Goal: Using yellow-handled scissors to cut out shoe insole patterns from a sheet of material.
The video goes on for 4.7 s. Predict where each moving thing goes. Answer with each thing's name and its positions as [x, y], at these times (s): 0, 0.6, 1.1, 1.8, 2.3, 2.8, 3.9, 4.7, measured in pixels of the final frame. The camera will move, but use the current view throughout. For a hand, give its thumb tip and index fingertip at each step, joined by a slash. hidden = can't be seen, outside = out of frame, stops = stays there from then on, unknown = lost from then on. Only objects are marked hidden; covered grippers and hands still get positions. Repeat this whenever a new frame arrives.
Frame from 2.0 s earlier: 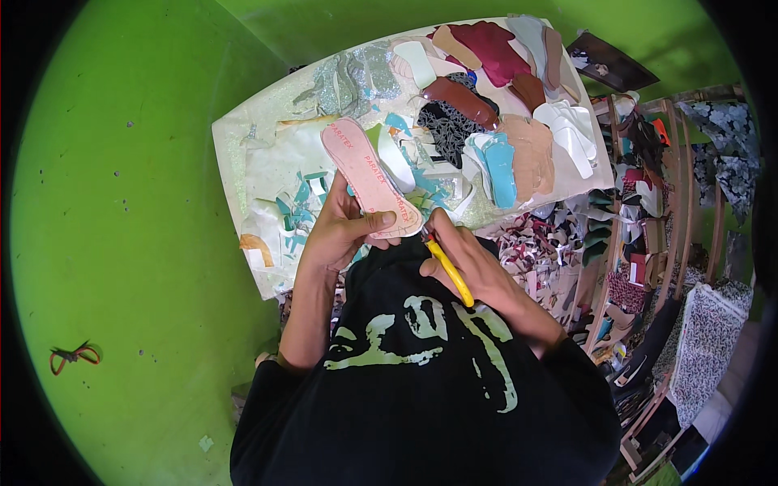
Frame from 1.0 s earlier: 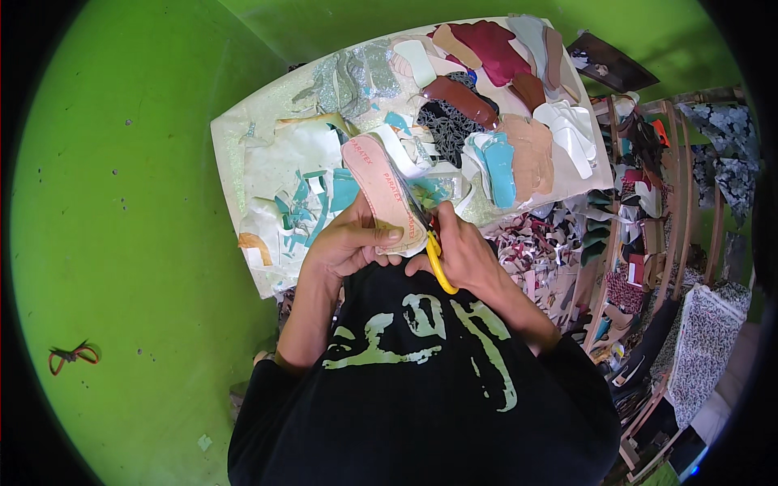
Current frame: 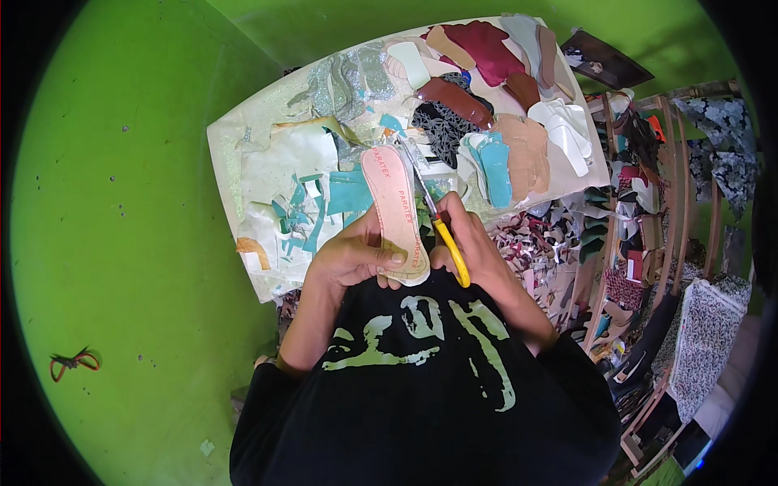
yellow and red handled scissors: [435, 216] [443, 211] [424, 226] [430, 232] [419, 233] [431, 225] [448, 233] [369, 283]
pink insole template: [395, 214] [383, 204] [376, 218] [370, 229] [384, 230] [373, 234] [364, 267] [280, 328]
left hand: [398, 259]/[408, 196] [408, 233]/[382, 178] [358, 185]/[363, 168] [348, 179]/[352, 172] [371, 180]/[373, 180] [374, 184]/[383, 184] [388, 223]/[388, 217] [305, 293]/[315, 278]
right hand: [417, 264]/[441, 216] [418, 239]/[423, 215] [410, 258]/[405, 232] [422, 258]/[420, 236] [402, 270]/[421, 225] [413, 271]/[431, 218] [440, 302]/[444, 219] [387, 355]/[365, 265]

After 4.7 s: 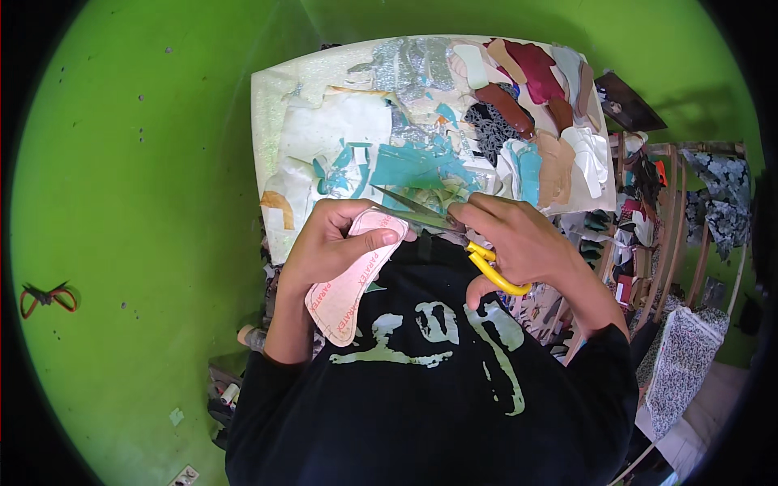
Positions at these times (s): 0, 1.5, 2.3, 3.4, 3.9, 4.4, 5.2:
yellow and red handled scissors: [462, 236] [347, 260] [368, 229] [355, 193] [365, 190] [404, 176] [411, 184]
pink insole template: [354, 275] [273, 262] [338, 212] [315, 186] [304, 181] [317, 173] [354, 196]
teal insole cutout with white backing: hidden hidden hidden [335, 212] [322, 203] [343, 189] [329, 190]
left hand: [396, 238]/[404, 226] [290, 206]/[294, 195] [329, 159]/[330, 159] [312, 136]/[318, 141] [308, 137]/[321, 143] [310, 142]/[306, 140] [344, 191]/[348, 183]
right hand: [466, 309]/[461, 219] [327, 325]/[348, 239] [352, 260]/[375, 226] [331, 242]/[364, 200] [339, 241]/[369, 195] [405, 187]/[415, 168] [358, 184]/[355, 181]

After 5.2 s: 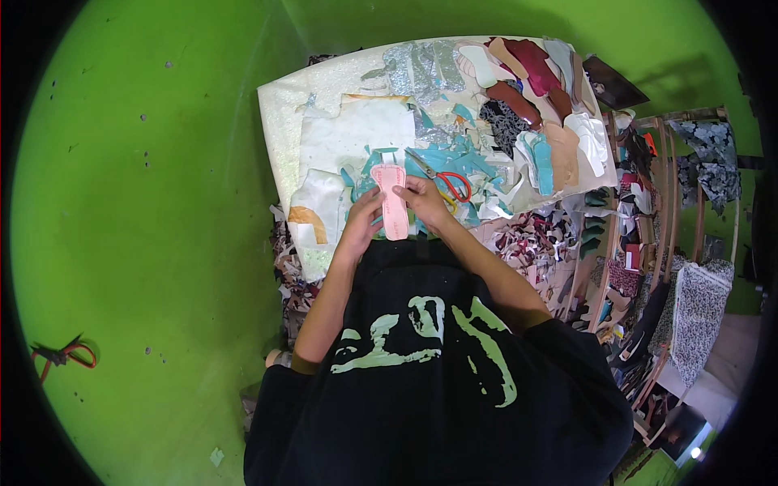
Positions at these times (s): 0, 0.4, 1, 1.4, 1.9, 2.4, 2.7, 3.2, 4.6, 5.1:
pink insole template: [393, 202] [385, 209] [409, 182] [409, 182] [409, 182] [409, 182] [409, 182] [403, 188] [393, 193] [416, 151]
teal insole cutout with white backing: [371, 198] [360, 199] [381, 217] [477, 198] [538, 169] [541, 162] stops
left hand: [380, 198]/[379, 190] [357, 200]/[365, 192] [349, 184]/[382, 178] [464, 172]/[467, 175] [525, 159]/[519, 157] [500, 163]/[496, 157] [438, 211]/[435, 205] [370, 217]/[364, 202] [378, 210]/[382, 182] [370, 187]/[354, 155]
right hand: [393, 189]/[389, 187] [392, 198]/[391, 192] [405, 204]/[397, 210] [481, 218]/[480, 217] [537, 200]/[538, 197] [537, 197]/[543, 196] [488, 204]/[488, 201] [403, 217]/[400, 199] [402, 211]/[404, 205] [419, 173]/[420, 165]

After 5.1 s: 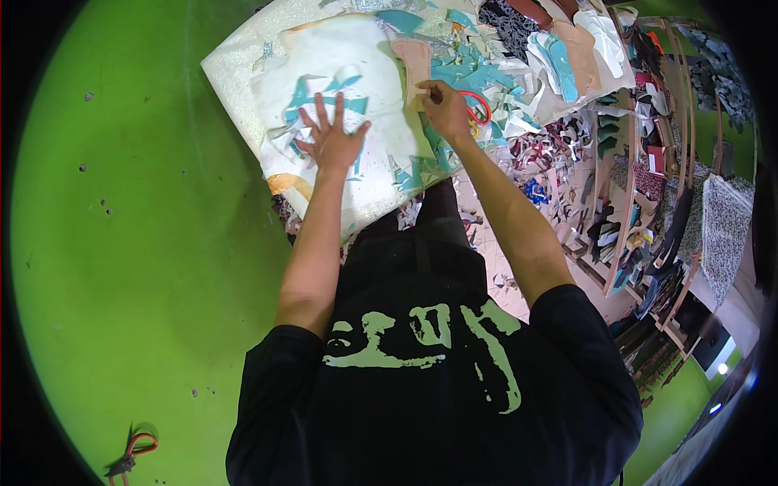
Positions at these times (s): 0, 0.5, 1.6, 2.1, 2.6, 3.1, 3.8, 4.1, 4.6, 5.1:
yellow and red handled scissors: [468, 108] [468, 108] [468, 108] [468, 108] [442, 100] [441, 105] [440, 172] [411, 187] [396, 177] [393, 169]
pink insole template: [416, 73] [376, 95] [381, 96] [384, 98] [389, 101] [385, 97] [382, 112] stops
large white and teal material sheet: [337, 97] [337, 97] [337, 97] [337, 97] [337, 97] [337, 97] [337, 97] [317, 98] stops
left hand: [369, 126]/[340, 95] [351, 118]/[333, 99] [392, 132]/[369, 87] [396, 147]/[377, 89] [397, 148]/[380, 84] [393, 139]/[377, 85] [356, 185]/[353, 190] [340, 178]/[346, 186] [355, 158]/[357, 157] [368, 172]/[360, 166]
right hand: [424, 97]/[423, 87] [395, 116]/[391, 102] [400, 119]/[392, 99] [402, 134]/[395, 106] [447, 122]/[442, 98] [457, 130]/[464, 105] [420, 174]/[431, 154] [409, 181]/[405, 195] [389, 167]/[396, 179] [382, 161]/[394, 173]

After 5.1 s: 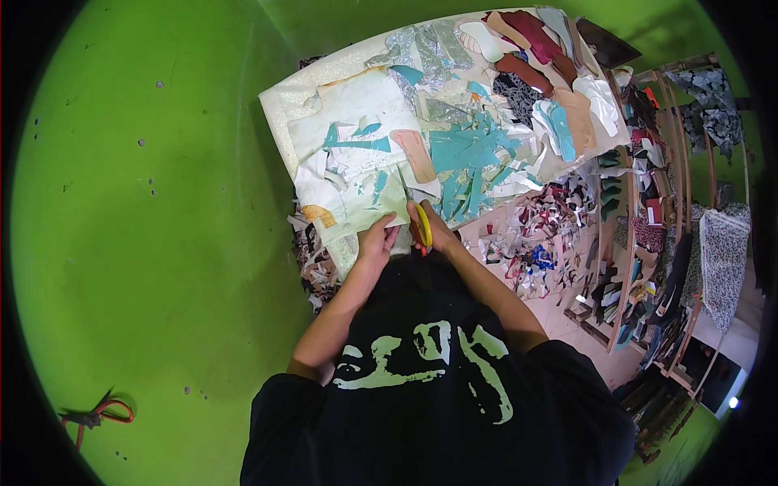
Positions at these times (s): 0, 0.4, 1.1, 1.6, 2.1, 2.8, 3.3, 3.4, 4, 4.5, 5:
yellow and red handled scissors: [416, 211] [415, 215] [408, 198] [406, 197] [403, 197] [405, 192] [401, 189] [400, 188] [399, 178] [399, 169] [395, 155]
large white and teal material sheet: [357, 151] [356, 154] [359, 158] [355, 159] [353, 161] [355, 164] [350, 166] [348, 168] [350, 167] [355, 169] [358, 168]
left hand: [393, 215]/[386, 210] [393, 218]/[388, 212] [390, 228]/[388, 220] [389, 228]/[386, 220] [387, 229]/[385, 221] [385, 232]/[382, 222] [383, 232]/[379, 221] [383, 234]/[379, 223] [385, 235]/[381, 224] [387, 237]/[384, 228] [392, 239]/[386, 232]
right hand: [407, 204]/[416, 218] [410, 204]/[415, 220] [401, 186]/[404, 204] [400, 184]/[403, 205] [395, 186]/[405, 202] [393, 177]/[393, 204] [387, 180]/[397, 193] [386, 176]/[394, 190] [385, 169]/[397, 180] [385, 159]/[395, 167] [380, 149]/[389, 158]

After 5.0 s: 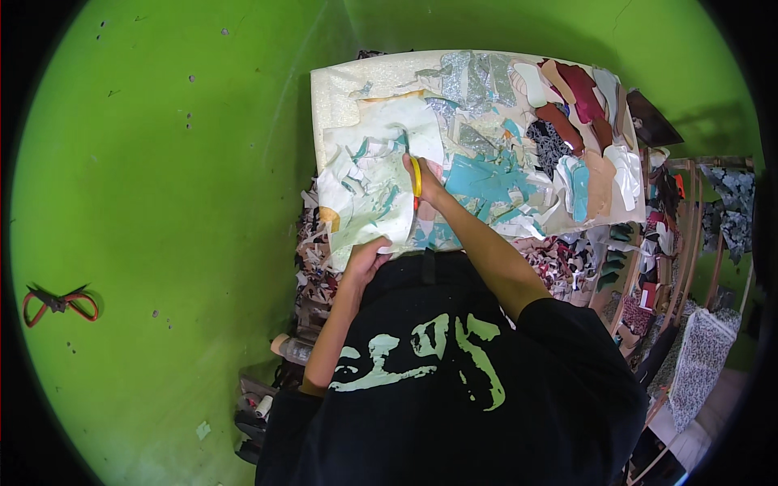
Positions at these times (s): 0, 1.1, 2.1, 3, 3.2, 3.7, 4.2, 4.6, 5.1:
yellow and red handled scissors: [413, 168] [409, 166] [406, 149] [409, 136] [418, 153] [481, 199] [501, 197] [502, 168] [492, 147]
large white and teal material sheet: [376, 170] [371, 172] [369, 168] [371, 167] [371, 162] [379, 154] [387, 150] [406, 163] [400, 160]
left hand: [387, 243]/[385, 235] [388, 241]/[384, 233] [390, 241]/[387, 230] [390, 241]/[387, 231] [378, 224]/[373, 215] [413, 190]/[400, 180] [430, 200]/[419, 185] [454, 232]/[442, 218] [416, 157]/[396, 155]
right hand: [400, 159]/[408, 169] [399, 151]/[400, 167] [393, 137]/[406, 150] [396, 123]/[406, 140] [410, 133]/[417, 161] [480, 190]/[479, 209] [500, 194]/[503, 206] [501, 163]/[503, 177] [487, 151]/[494, 154]

